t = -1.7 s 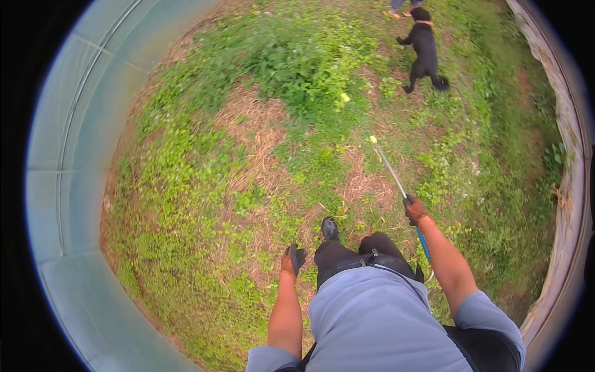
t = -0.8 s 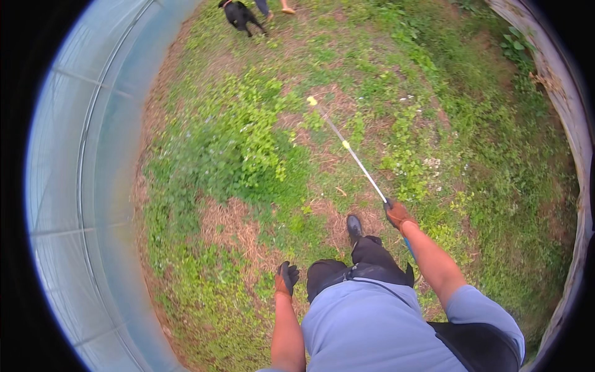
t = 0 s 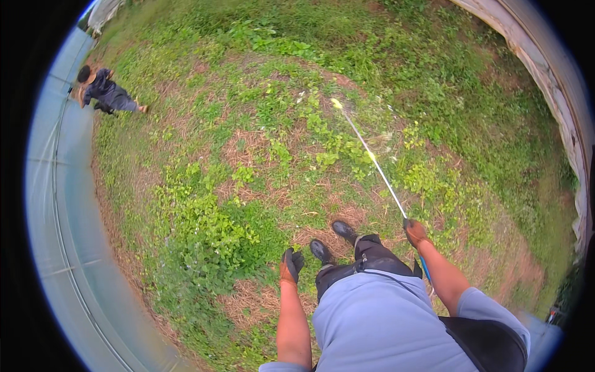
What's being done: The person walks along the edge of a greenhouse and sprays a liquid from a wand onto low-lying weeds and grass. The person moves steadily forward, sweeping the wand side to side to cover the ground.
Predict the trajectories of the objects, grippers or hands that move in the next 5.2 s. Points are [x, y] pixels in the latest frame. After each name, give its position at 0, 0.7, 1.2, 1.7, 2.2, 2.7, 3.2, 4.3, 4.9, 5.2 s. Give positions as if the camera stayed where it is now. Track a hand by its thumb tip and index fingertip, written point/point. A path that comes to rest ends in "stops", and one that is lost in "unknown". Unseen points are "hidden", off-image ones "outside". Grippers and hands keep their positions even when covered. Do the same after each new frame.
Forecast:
metal spray wand with yellow nozzles and blue handle: [386, 181] [415, 217] [442, 240] [324, 207] [267, 281] [232, 236] [247, 186] [165, 247] [167, 211] [210, 233]
left hand: [288, 251]/[292, 249] [298, 247]/[301, 248] [298, 256]/[300, 256] [280, 268]/[285, 267] [282, 306]/[288, 302] [267, 289]/[274, 285] [256, 281]/[264, 278] [251, 294]/[256, 287] [233, 285]/[239, 280] [238, 273]/[245, 267]
right hand: [406, 220]/[407, 223] [422, 257]/[420, 264] [438, 272]/[432, 280] [364, 233]/[370, 234] [291, 265]/[297, 259] [258, 219]/[266, 214] [272, 170]/[282, 166] [176, 229]/[182, 223] [180, 197]/[188, 193] [210, 203]/[218, 194]

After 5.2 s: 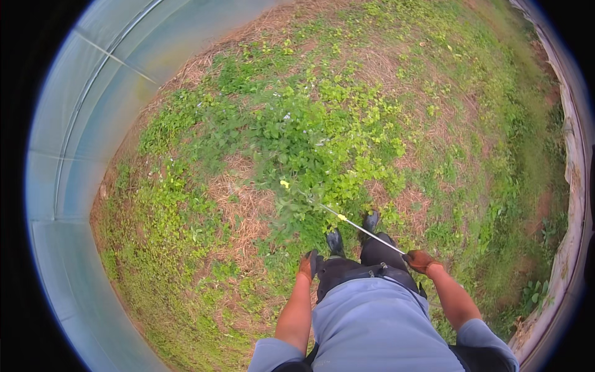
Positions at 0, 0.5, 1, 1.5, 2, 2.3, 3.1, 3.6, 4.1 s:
metal spray wand with yellow nozzles and blue handle: [366, 232] [453, 214] [449, 216] [451, 248] [449, 301] [463, 205] [432, 123] [403, 94] [366, 50]
left hand: [314, 249]/[316, 250] [320, 245]/[321, 247] [363, 231]/[360, 232] [407, 211]/[400, 212] [426, 186]/[419, 189] [438, 155]/[429, 159] [408, 159]/[404, 166] [410, 118]/[405, 124] [397, 139]/[392, 146]
right hand: [405, 255]/[409, 257] [451, 245]/[446, 253] [449, 248]/[446, 248] [445, 281]/[438, 286] [433, 314]/[424, 315] [459, 236]/[452, 243] [464, 142]/[461, 146] [438, 104]/[431, 104] [402, 60]/[398, 60]

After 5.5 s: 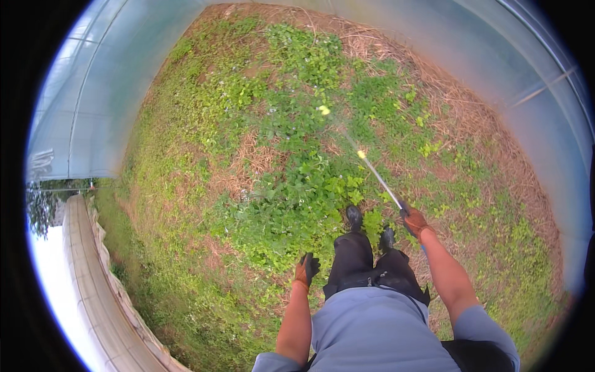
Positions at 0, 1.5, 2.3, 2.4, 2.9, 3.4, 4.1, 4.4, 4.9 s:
metal spray wand with yellow nozzles and blue handle: [377, 177] [350, 87] [415, 113] [431, 109] [426, 115] [397, 70] [275, 49] [283, 37] [312, 10]
left hand: [309, 254]/[312, 254] [298, 171]/[305, 174] [302, 138]/[307, 143] [301, 136]/[307, 140] [299, 120]/[304, 126] [282, 117]/[289, 122] [267, 128]/[274, 131] [260, 142]/[268, 142] [244, 77]/[249, 83]
right hand: [401, 213]/[400, 204] [382, 105]/[382, 108] [429, 137]/[428, 142] [433, 137]/[432, 142] [440, 143]/[439, 145] [408, 92]/[408, 97] [301, 46]/[306, 52] [302, 40]/[306, 43] [324, 20]/[327, 24]

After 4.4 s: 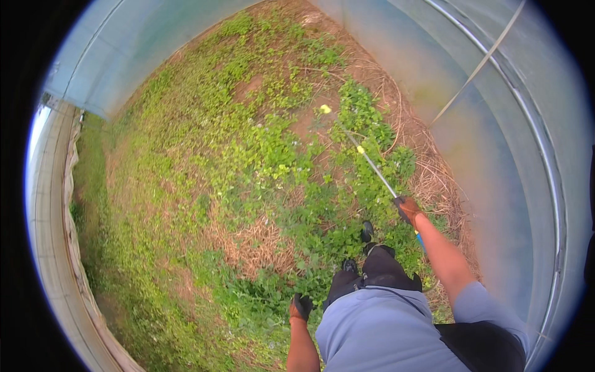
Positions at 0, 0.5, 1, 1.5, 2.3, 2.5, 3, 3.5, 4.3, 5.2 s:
metal spray wand with yellow nozzles and blue handle: [376, 169] [421, 136] [419, 192] [398, 159] [321, 126] [341, 132] [389, 184] [395, 315] [392, 355] [391, 357]
left hand: [295, 296]/[301, 295] [309, 223]/[310, 224] [305, 218]/[304, 214] [293, 159]/[296, 166] [287, 165]/[291, 172] [290, 172]/[292, 178] [308, 161]/[308, 168] [350, 201]/[346, 203] [399, 249]/[391, 246] [437, 263]/[429, 260]
right hand: [394, 201]/[394, 202] [425, 168]/[423, 172] [422, 224]/[418, 230] [400, 194]/[398, 198] [351, 150]/[353, 152] [362, 154]/[364, 158] [392, 223]/[392, 227] [364, 321]/[361, 319] [368, 354]/[363, 351] [374, 356]/[367, 351]

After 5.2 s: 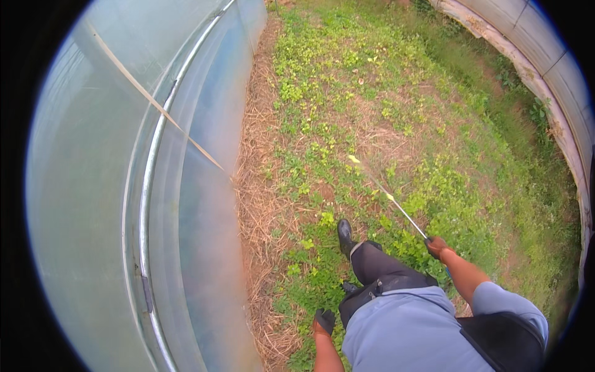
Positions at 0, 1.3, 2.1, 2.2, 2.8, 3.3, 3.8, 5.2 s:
metal spray wand with yellow nozzles and blue handle: [404, 214] [329, 126] [366, 123] [382, 120] [430, 184] [404, 109] [367, 92] [327, 40]
left hand: [320, 311]/[324, 308] [269, 166]/[272, 173] [290, 133]/[291, 141] [299, 120]/[299, 128] [325, 106]/[324, 112] [344, 79]/[342, 87] [298, 92]/[299, 99] [299, 66]/[300, 74]
right hand: [428, 241]/[429, 245] [350, 145]/[352, 151] [378, 144]/[379, 149] [386, 140]/[386, 145] [413, 190]/[410, 197] [397, 123]/[394, 129] [384, 104]/[385, 111] [345, 46]/[346, 51]

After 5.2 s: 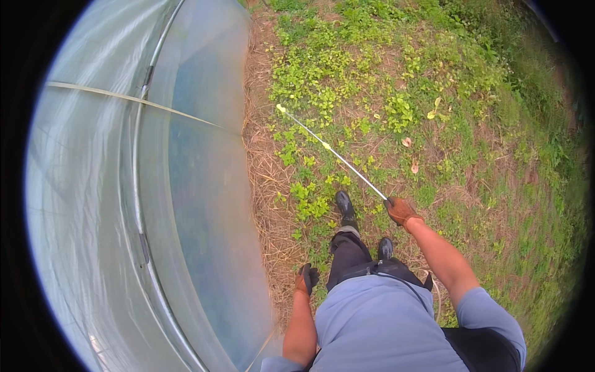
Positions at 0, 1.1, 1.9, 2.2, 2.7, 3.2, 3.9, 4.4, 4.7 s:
metal spray wand with yellow nozzles and blue handle: [351, 167] [320, 95] [356, 67] [376, 86] [383, 109] [399, 123] [464, 204] [393, 87] [451, 78]
left hand: [306, 265]/[311, 264] [277, 182]/[284, 185] [273, 134]/[278, 142] [277, 106]/[282, 113] [291, 98]/[294, 107] [301, 95]/[303, 104] [325, 82]/[324, 90] [311, 68]/[312, 77] [324, 71]/[324, 74]
right hand: [387, 203]/[389, 206] [357, 114]/[362, 121] [372, 93]/[373, 103] [386, 115]/[386, 126] [377, 142]/[374, 152] [370, 164]/[364, 172] [431, 209]/[423, 208] [395, 126]/[393, 130] [439, 105]/[434, 110]

